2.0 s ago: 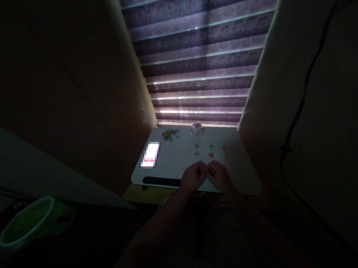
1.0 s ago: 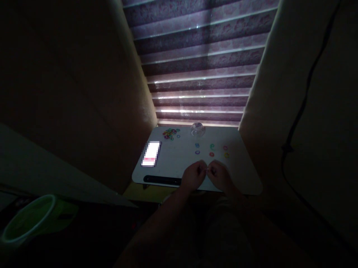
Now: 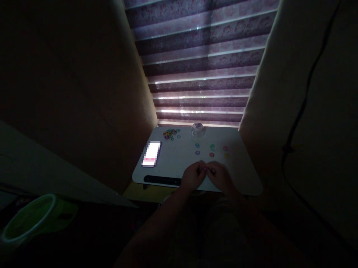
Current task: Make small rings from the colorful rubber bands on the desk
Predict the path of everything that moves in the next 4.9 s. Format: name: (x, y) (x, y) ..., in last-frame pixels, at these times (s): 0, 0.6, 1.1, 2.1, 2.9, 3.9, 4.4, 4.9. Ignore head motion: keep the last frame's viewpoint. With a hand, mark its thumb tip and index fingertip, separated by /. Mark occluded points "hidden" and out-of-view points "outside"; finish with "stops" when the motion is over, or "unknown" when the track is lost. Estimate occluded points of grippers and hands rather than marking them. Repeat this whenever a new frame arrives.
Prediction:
right hand: (207, 169)/(205, 169) (208, 170)/(208, 171) (208, 170)/(209, 171) (208, 170)/(211, 173) (208, 170)/(211, 172) (208, 170)/(210, 172) stops

